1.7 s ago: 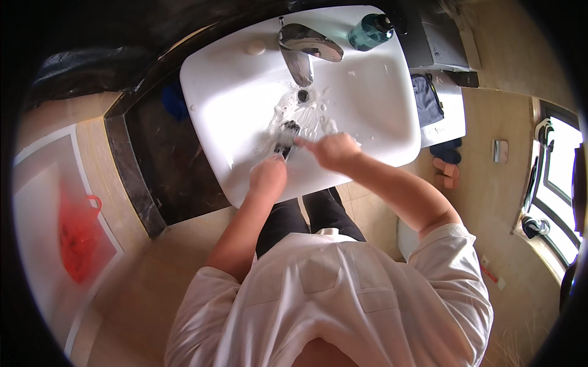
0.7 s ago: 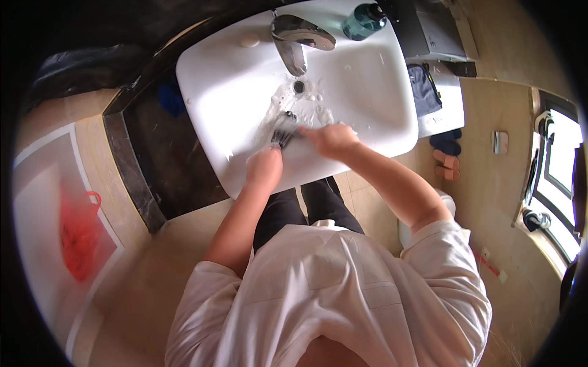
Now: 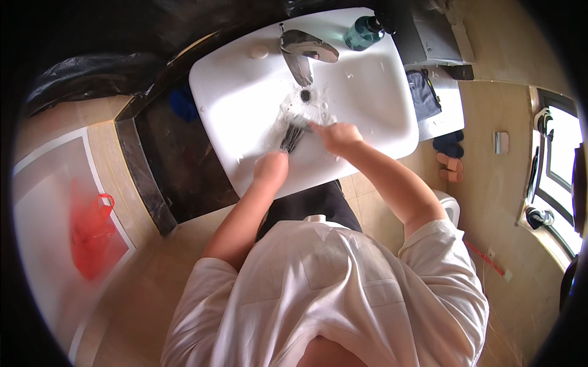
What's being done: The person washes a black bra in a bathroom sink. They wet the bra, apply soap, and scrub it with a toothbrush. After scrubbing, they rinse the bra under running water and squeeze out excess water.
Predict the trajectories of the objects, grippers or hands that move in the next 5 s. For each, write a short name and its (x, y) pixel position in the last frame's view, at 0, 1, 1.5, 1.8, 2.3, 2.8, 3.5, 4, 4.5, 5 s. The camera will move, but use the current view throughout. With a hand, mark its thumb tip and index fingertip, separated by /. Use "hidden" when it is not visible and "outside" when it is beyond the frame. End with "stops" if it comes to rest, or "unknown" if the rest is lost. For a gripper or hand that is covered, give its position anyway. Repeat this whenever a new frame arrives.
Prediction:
black fabric strap bundle: (293, 137) (292, 132) (290, 137) (291, 133) (292, 128) (291, 135) (285, 153) (292, 140) (297, 134) (305, 121)
white scrub brush: (311, 126) (292, 148) (309, 128) (311, 120) (290, 152) (324, 118) (298, 146) (304, 141) (333, 134) (346, 111)
left hand: (283, 157)/(282, 162) (279, 156)/(281, 157) (277, 156)/(279, 157) (276, 155)/(278, 156) (275, 155)/(277, 155) (274, 155)/(276, 156) (269, 150)/(277, 139) (278, 154)/(278, 154) (286, 157)/(279, 154) (301, 140)/(298, 127)
right hand: (326, 135)/(312, 124) (317, 154)/(300, 145) (324, 137)/(312, 124) (326, 131)/(314, 117) (309, 157)/(294, 149) (338, 131)/(326, 117) (306, 151)/(297, 145) (321, 153)/(310, 142) (342, 139)/(340, 132) (354, 118)/(352, 125)

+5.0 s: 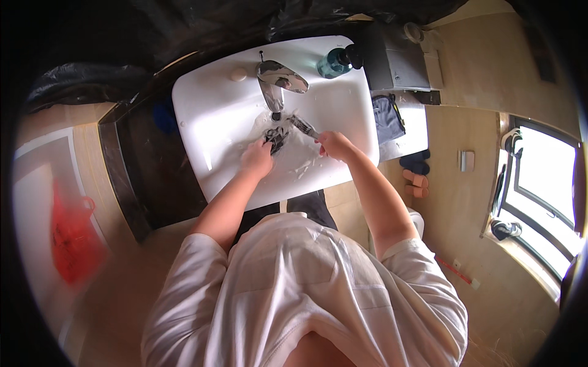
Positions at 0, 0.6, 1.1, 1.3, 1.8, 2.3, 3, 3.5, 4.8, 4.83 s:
black fabric strap bundle: (275, 139) (264, 150) (269, 153) (270, 154) (264, 146) (274, 151) (285, 122) (273, 135) (249, 155) (248, 157)
white scrub brush: (312, 134) (305, 117) (300, 123) stops
left hand: (270, 157)/(268, 145) (268, 158)/(270, 152) (262, 138)/(276, 136) (261, 133)/(273, 129) (253, 126)/(271, 124) (264, 139)/(276, 140) (270, 109)/(280, 110) (252, 115)/(259, 114) (225, 146)/(234, 152) (226, 147)/(235, 153)
right hand: (321, 139)/(318, 145) (311, 127)/(312, 119) (258, 156)/(268, 153) (263, 136)/(267, 138) (263, 130)/(271, 133) (271, 128)/(278, 131) (306, 93)/(301, 88) (257, 113)/(257, 116) (283, 162)/(274, 159) (289, 170)/(277, 164)

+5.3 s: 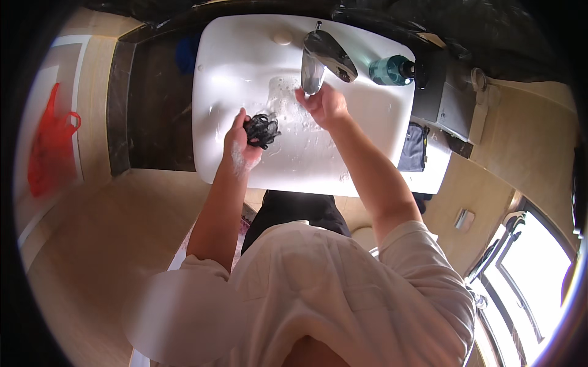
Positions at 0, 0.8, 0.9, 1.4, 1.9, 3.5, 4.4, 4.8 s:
black fabric strap bundle: (262, 130) (243, 122) (251, 124) (248, 126) (283, 127) (283, 153) (281, 144) (281, 135)
left hand: (243, 110)/(247, 121) (222, 105)/(226, 113) (227, 108)/(230, 118) (230, 108)/(231, 118) (268, 105)/(270, 115) (267, 129)/(276, 133) (269, 130)/(275, 130) (274, 125)/(279, 121)
right hand: (317, 84)/(306, 86) (266, 140)/(264, 128) (287, 117)/(284, 116) (272, 160)/(262, 152) (298, 85)/(293, 87) (244, 136)/(236, 128) (268, 85)/(256, 84) (306, 105)/(296, 115)

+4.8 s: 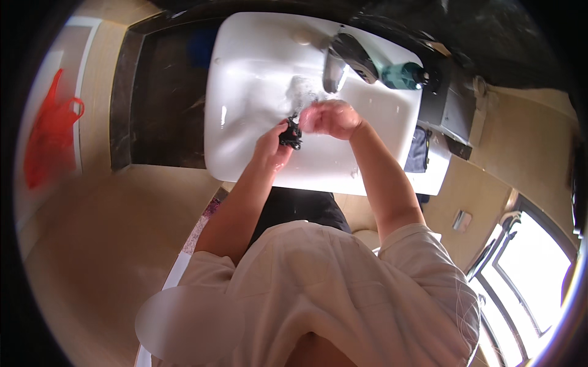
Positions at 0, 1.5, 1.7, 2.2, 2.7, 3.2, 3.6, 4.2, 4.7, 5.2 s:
black fabric strap bundle: (291, 135) (309, 112) (320, 105) (320, 102) (308, 112) hidden hidden hidden (310, 108) (304, 114)
left hand: (285, 125)/(289, 121) (303, 91)/(314, 91) (299, 84)/(319, 87) (303, 86)/(318, 88) (313, 87)/(324, 92) (303, 86)/(311, 91) (298, 84)/(310, 88) (302, 82)/(309, 89) (309, 82)/(320, 93) (311, 85)/(320, 97)
right hand: (320, 105)/(310, 115) (314, 91)/(319, 97) (288, 111)/(295, 117) (295, 101)/(301, 107) (319, 88)/(318, 93) (300, 92)/(306, 99) (288, 99)/(294, 104) (298, 98)/(304, 103) (317, 90)/(317, 101) (317, 87)/(319, 95)

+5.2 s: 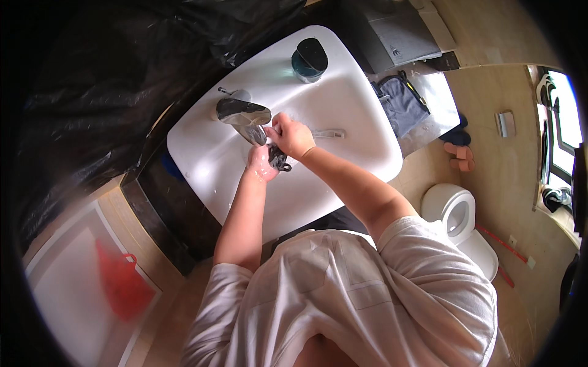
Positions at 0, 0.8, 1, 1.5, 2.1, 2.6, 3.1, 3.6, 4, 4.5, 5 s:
black fabric strap bundle: (277, 156) (272, 152) (277, 138) (269, 155) (266, 156) (269, 171) (282, 163) (277, 148) (273, 151) (284, 147) (277, 153)
white scrub brush: (319, 134) (319, 134) (319, 134) (319, 134) (319, 134) (270, 141) (278, 152) (289, 150) (280, 151) (286, 133) (303, 139)
left hand: (265, 129)/(280, 130) (259, 128)/(274, 123) (260, 130)/(269, 124) (259, 133)/(272, 130) (256, 137)/(263, 137) (255, 157)/(261, 156) (258, 146)/(272, 140) (264, 127)/(271, 122) (266, 129)/(272, 123) (274, 138)/(283, 131) (263, 135)/(271, 134)
right hand: (266, 130)/(276, 132) (272, 126)/(275, 125) (274, 134)/(280, 135) (261, 142)/(270, 146) (279, 153)/(270, 145) (272, 148)/(276, 136) (281, 153)/(275, 142) (298, 162)/(287, 144) (287, 161)/(280, 140) (290, 149)/(284, 128) (301, 138)/(298, 126)

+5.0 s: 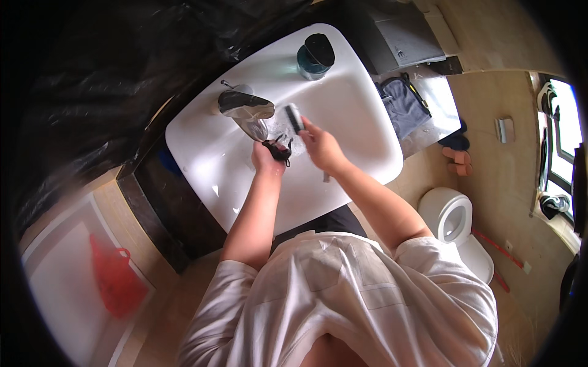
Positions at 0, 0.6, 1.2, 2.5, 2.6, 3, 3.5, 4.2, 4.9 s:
black fabric strap bundle: (277, 150) (274, 156) (277, 142) (257, 161) (261, 167) (261, 188) (259, 190) (269, 159) (288, 163)
white scrub brush: (305, 136) (284, 149) (285, 141) (296, 143) (281, 143) (258, 176) (254, 176) (251, 145) (282, 135)
left hand: (264, 131)/(272, 130) (264, 129)/(274, 122) (272, 129)/(280, 126) (239, 145)/(245, 149) (249, 144)/(256, 148) (250, 160)/(253, 166) (247, 163)/(250, 170) (247, 141)/(256, 144) (276, 132)/(281, 141)
right hand: (302, 135)/(300, 123) (286, 159)/(282, 138) (286, 152)/(284, 132) (295, 140)/(293, 149) (285, 144)/(285, 150) (257, 129)/(252, 133) (265, 143)/(265, 150) (269, 139)/(281, 133) (300, 135)/(306, 135)

